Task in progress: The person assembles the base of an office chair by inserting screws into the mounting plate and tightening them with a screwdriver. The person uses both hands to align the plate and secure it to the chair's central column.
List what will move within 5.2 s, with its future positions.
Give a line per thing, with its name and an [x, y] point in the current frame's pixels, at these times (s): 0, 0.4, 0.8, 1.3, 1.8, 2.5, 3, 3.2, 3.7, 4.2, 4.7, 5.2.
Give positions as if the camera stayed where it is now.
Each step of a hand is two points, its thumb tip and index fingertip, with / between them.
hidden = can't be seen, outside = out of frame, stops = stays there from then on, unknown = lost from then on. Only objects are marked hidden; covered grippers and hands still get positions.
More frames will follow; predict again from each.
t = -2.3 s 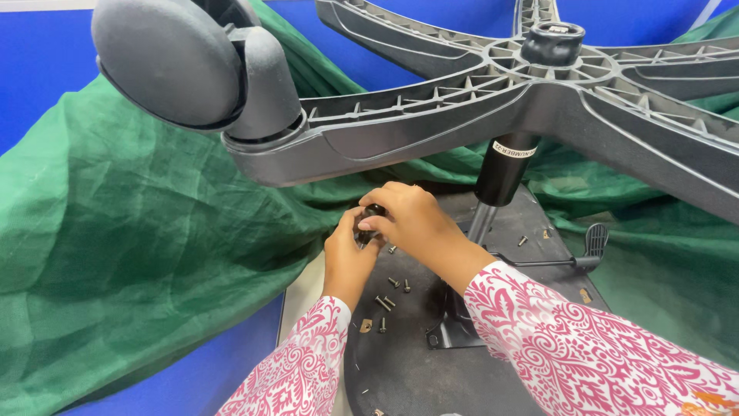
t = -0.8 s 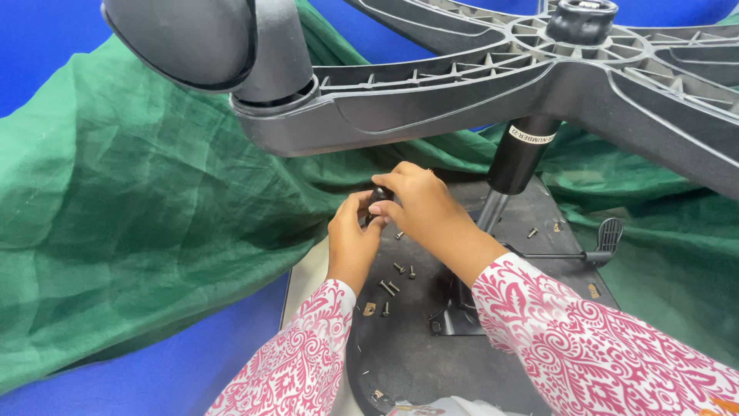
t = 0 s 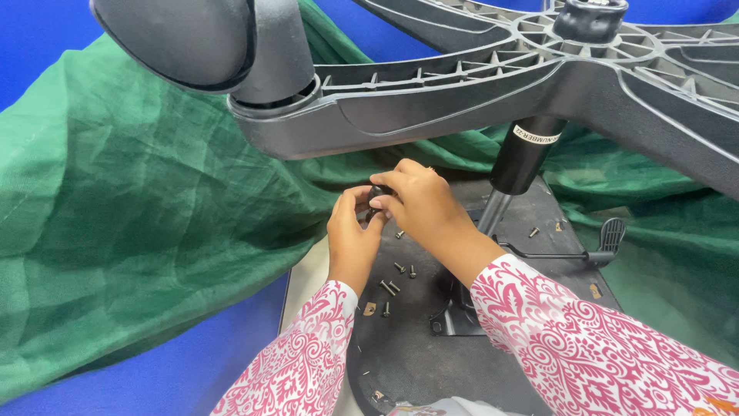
right hand: [380, 201]/[376, 180] [374, 208]/[369, 186] [374, 205]/[368, 182] [371, 209]/[367, 188] [372, 210]/[372, 186] [373, 209]/[362, 191] [376, 208]/[374, 186] [376, 212]/[367, 183] [374, 207]/[364, 190] [374, 210]/[358, 191] [375, 206]/[369, 186] [368, 213]/[368, 189]

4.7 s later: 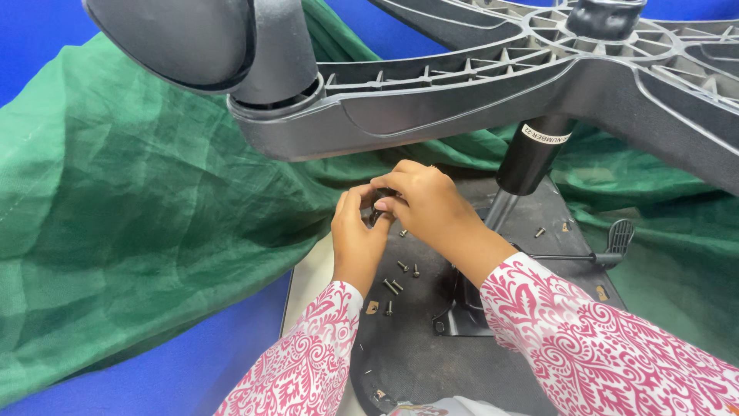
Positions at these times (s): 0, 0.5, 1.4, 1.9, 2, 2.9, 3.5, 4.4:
right hand: [380, 203]/[375, 182] [373, 209]/[374, 185] [373, 208]/[375, 187] [378, 216]/[370, 180] [379, 209]/[367, 191] [380, 209]/[370, 193] [374, 208]/[378, 187] [374, 218]/[375, 197]

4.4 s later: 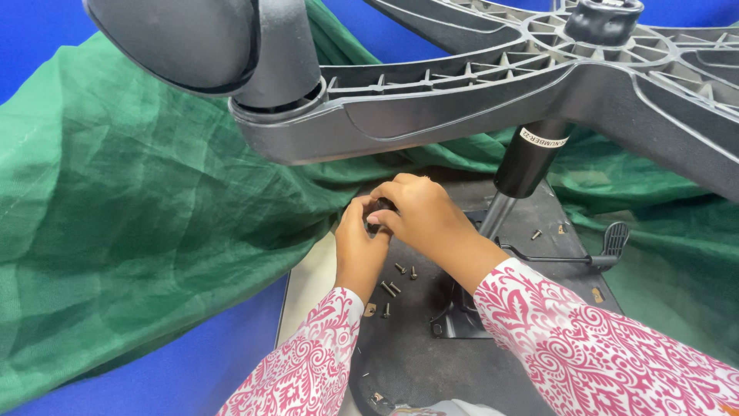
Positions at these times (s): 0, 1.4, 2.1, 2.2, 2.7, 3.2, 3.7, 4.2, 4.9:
left hand: [387, 222]/[376, 203] [391, 221]/[377, 201] [392, 219]/[385, 201] [393, 224]/[382, 195] [391, 222]/[378, 201] [385, 218]/[381, 202] [386, 229]/[386, 214] [384, 261]/[359, 238] [392, 260]/[358, 238]
right hand: [373, 220]/[375, 199] [377, 216]/[377, 195] [378, 219]/[376, 200] [377, 214]/[384, 196] [379, 219]/[377, 200] [382, 220]/[366, 197] [386, 230]/[380, 201] [377, 224]/[389, 212] [371, 234]/[375, 214]

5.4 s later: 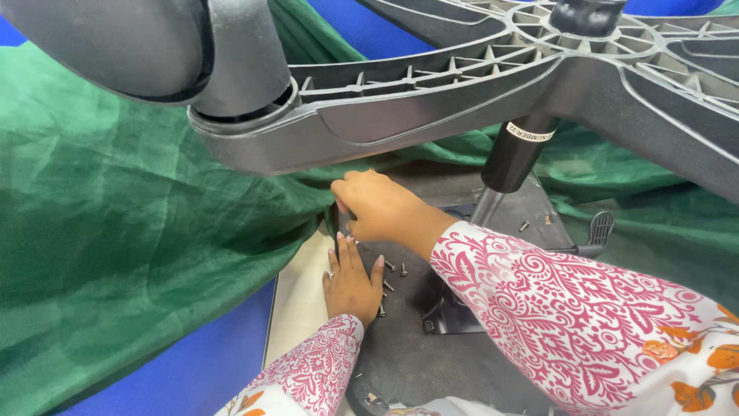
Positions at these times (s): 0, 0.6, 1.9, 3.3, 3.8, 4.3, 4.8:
black-handled screwdriver: [352, 218] [360, 219] [366, 224] [373, 213] stops
right hand: [355, 226]/[350, 208] [371, 226]/[360, 202] [356, 210]/[375, 202] [381, 212]/[381, 190] [374, 215]/[366, 178] [361, 198]/[384, 194] [376, 206]/[386, 192]

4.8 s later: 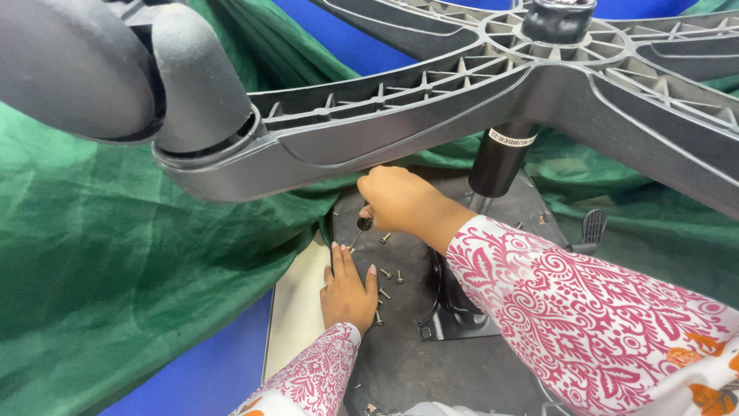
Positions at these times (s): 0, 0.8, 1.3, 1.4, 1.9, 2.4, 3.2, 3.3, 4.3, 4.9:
black-handled screwdriver: [365, 221] [349, 226] [350, 232] [350, 233] [352, 240] [350, 230] [352, 234] [352, 232] [342, 228] [352, 230]
right hand: [366, 216]/[376, 202] [339, 222]/[352, 202] [341, 247]/[336, 222] [339, 243]/[344, 220] [336, 215]/[361, 214] [350, 228]/[354, 203] [347, 231]/[357, 209] [346, 227]/[360, 208] [331, 229]/[347, 210] [356, 233]/[352, 214]

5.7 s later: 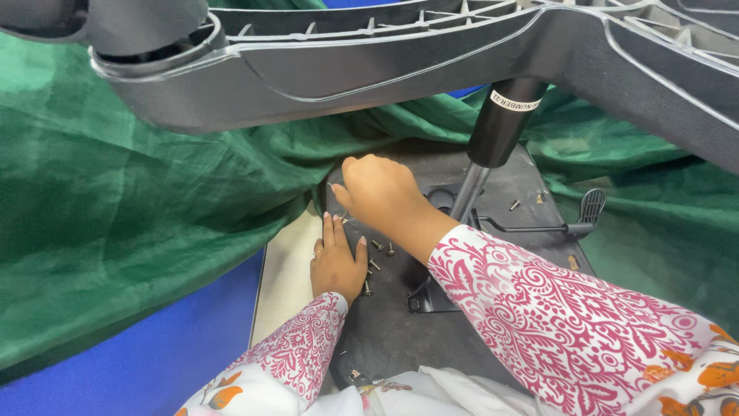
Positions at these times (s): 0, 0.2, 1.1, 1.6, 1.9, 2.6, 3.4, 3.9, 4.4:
black-handled screwdriver: [349, 209] [350, 195] [352, 197] [356, 195] [352, 191] [355, 189] [356, 190] [348, 186] [351, 184]
right hand: [337, 190]/[357, 181] [350, 194]/[348, 165] [339, 185]/[363, 181] [360, 200]/[355, 179] [350, 190]/[349, 171] [354, 187]/[361, 170] [349, 179]/[366, 162] [347, 190]/[349, 170] [348, 183]/[359, 163]

